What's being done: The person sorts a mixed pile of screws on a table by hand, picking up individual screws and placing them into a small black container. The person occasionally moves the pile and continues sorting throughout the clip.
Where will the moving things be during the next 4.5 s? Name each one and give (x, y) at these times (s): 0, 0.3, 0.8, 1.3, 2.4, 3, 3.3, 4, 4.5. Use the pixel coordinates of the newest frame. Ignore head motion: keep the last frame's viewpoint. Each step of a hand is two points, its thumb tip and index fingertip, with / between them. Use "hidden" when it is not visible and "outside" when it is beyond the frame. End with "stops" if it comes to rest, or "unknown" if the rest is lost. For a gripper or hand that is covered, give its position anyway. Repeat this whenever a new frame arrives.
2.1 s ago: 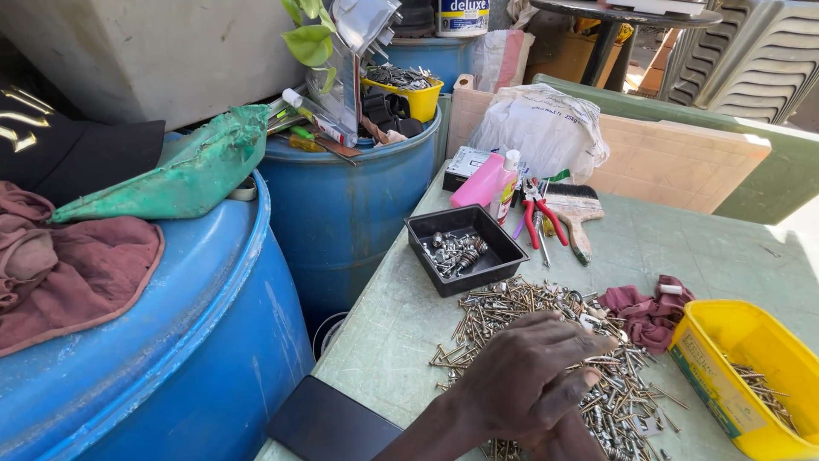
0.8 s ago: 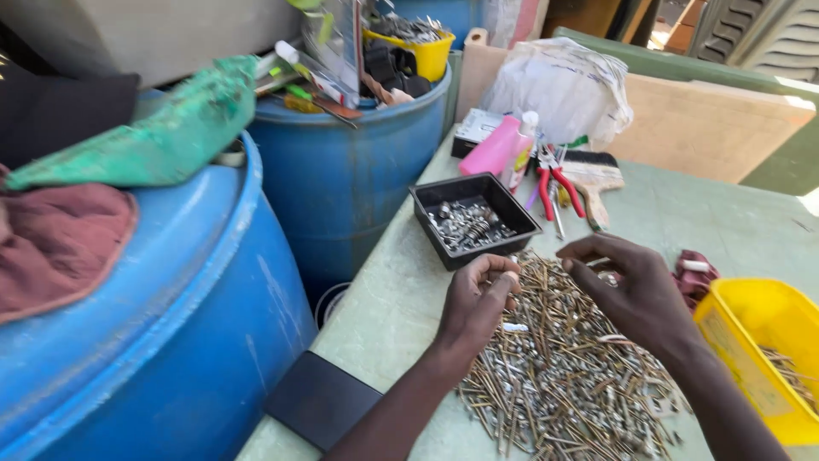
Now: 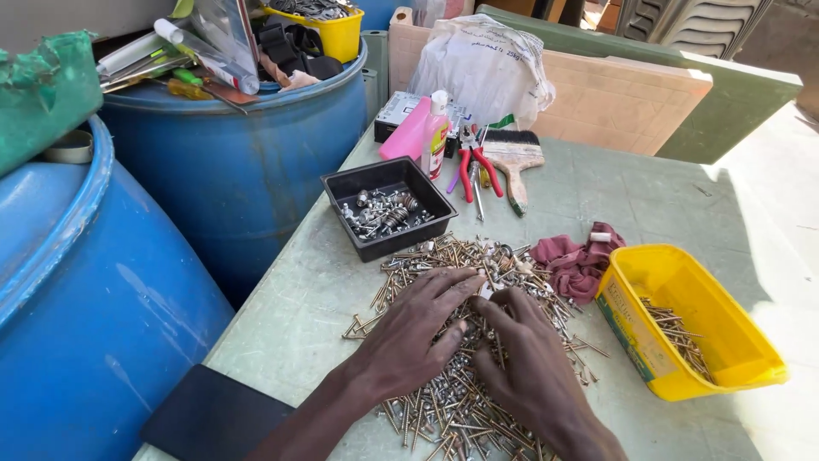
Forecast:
left hand: (463, 327)/(480, 277) (453, 316)/(458, 308) (444, 298)/(435, 312) (469, 325)/(466, 311) (447, 267)/(457, 259) (482, 299)/(492, 283) (510, 322)/(518, 294) (500, 304)/(506, 291) (509, 315)/(515, 300)
right hand: (477, 349)/(470, 298) (447, 362)/(448, 309) (517, 316)/(503, 305) (515, 322)/(498, 305) (484, 360)/(475, 338) (521, 309)/(509, 295) (531, 307)/(523, 297) (523, 310)/(520, 314) (513, 317)/(504, 304)

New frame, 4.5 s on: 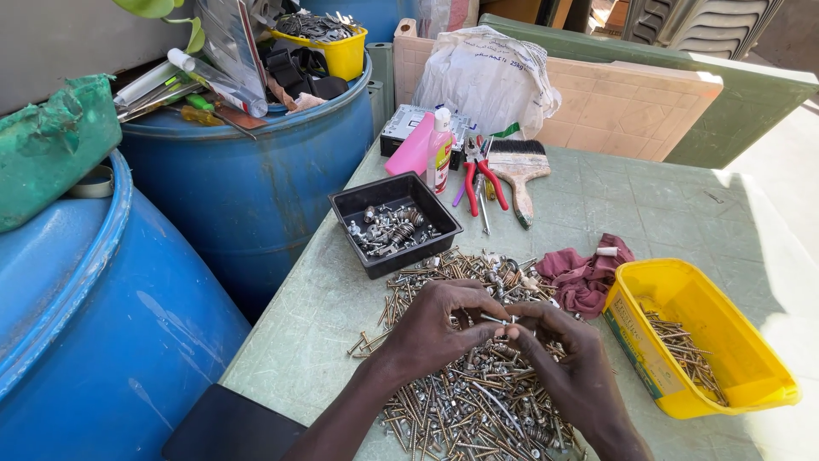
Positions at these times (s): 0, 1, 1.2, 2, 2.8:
handful of silver screws: hidden hidden (531, 360) (561, 346) (549, 346)
left hand: (505, 332)/(510, 317) (464, 334)/(475, 327) (467, 332)/(479, 328) (474, 340)/(479, 340) (496, 352)/(494, 344)
right hand: (509, 333)/(502, 319) (499, 377)/(491, 371) (503, 366)/(503, 373) (521, 351)/(529, 374) (512, 347)/(520, 361)

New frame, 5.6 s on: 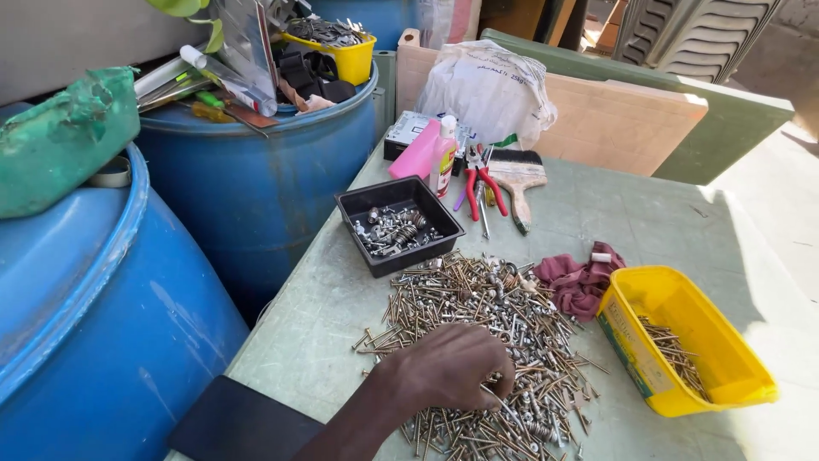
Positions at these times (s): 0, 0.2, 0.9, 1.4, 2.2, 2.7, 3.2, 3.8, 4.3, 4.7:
handful of long silver screws and bolts: (493, 394) (495, 367) (459, 323) (477, 340) (506, 359) (528, 409) outside (497, 365) (474, 353) (482, 365)
handful of silver screws: hidden hidden (582, 440) (597, 412) (600, 441) (630, 413) (636, 422) outside (606, 425) (538, 443)
left hand: (496, 405)/(497, 403) (498, 388)/(503, 391) (470, 287)/(471, 313) (490, 310)/(494, 316) (548, 362)/(530, 380) (549, 434)/(554, 437) outside (517, 333)/(515, 360) (474, 286)/(492, 329) (479, 298)/(504, 342)

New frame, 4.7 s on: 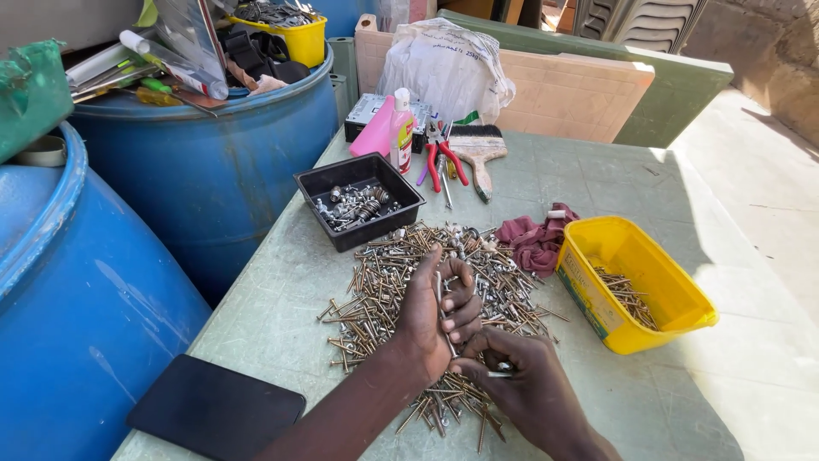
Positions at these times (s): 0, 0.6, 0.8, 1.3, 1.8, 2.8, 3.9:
handful of long silver screws and bolts: (444, 305) (449, 293) (437, 281) (451, 325) (450, 331) (460, 340) (429, 290)
handful of silver screws: (500, 370) (505, 342) (549, 335) (521, 362) (551, 321) (554, 330) (515, 366)
left hand: (438, 242)/(463, 280) (442, 249)/(468, 274) (448, 244)/(451, 278) (466, 344)/(473, 345) (466, 349)/(476, 345) (463, 352)/(474, 358) (442, 269)/(446, 262)
right hand: (449, 367)/(469, 373) (457, 334)/(473, 354) (492, 326)/(491, 336) (492, 367)/(498, 365) (517, 316)/(530, 351) (513, 323)/(526, 354) (490, 366)/(487, 365)

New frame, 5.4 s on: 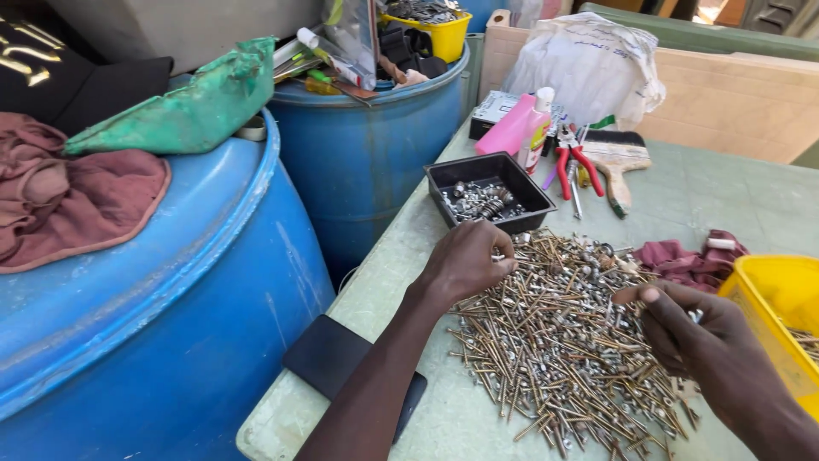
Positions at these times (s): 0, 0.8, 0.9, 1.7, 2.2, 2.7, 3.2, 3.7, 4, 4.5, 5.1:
handful of long silver screws and bolts: (499, 255) (493, 258) (498, 263) (475, 239) (460, 244) (488, 248) (515, 277) hidden hidden hidden hidden
handful of silver screws: (692, 316) (591, 258) (620, 243) (600, 243) (587, 243) (519, 286) (519, 296) (526, 287) (530, 281) (536, 272) (483, 193)
left hand: (515, 263)/(514, 272) (504, 272)/(512, 267) (511, 274)/(515, 269) (487, 228)/(483, 231) (466, 224)/(465, 225) (486, 220)/(495, 207) (488, 198)/(526, 203) (543, 222)/(566, 206) (553, 230)/(566, 214) (509, 215)/(534, 175) (421, 193)/(445, 179)
right hand: (641, 291)/(607, 306) (554, 262)/(544, 264) (579, 234)/(570, 243) (523, 261)/(512, 256) (569, 216)/(566, 227) (518, 245)/(503, 253) (525, 247)/(505, 246) (537, 236)/(508, 245) (530, 231)/(507, 245) (534, 217)/(532, 246) (483, 190)/(470, 180)

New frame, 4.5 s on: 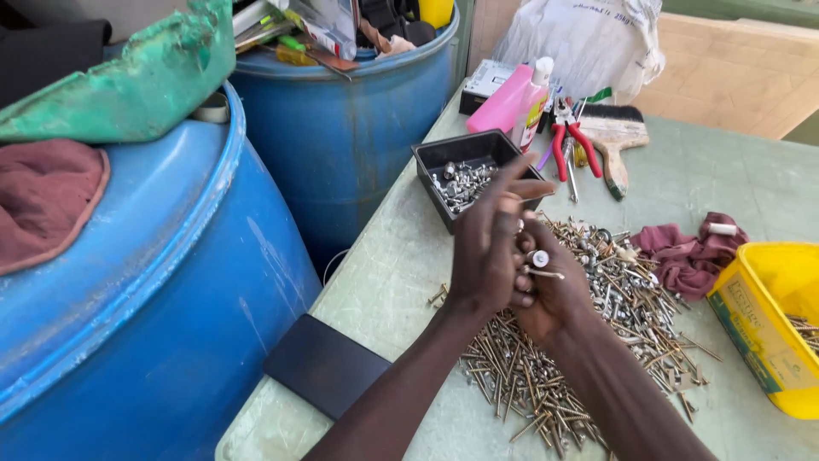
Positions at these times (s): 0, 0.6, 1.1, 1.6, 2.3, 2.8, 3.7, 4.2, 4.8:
handful of silver screws: (535, 260) (475, 170) hidden hidden hidden hidden hidden hidden hidden
left hand: (510, 204)/(537, 156) (409, 174)/(435, 157) (415, 180)/(445, 163) (580, 268)/(595, 270) (578, 293)/(592, 282) (564, 326)/(573, 321) (569, 348)/(578, 340) (588, 318)/(589, 314) (593, 288)/(572, 317)
right hand: (534, 200)/(531, 232) (475, 167)/(461, 155) (558, 304)/(568, 338) (692, 384)/(685, 380) (599, 366)/(595, 329) (627, 331)/(616, 309) (610, 342)/(605, 342) (602, 344)/(593, 345) (604, 341)/(596, 345)

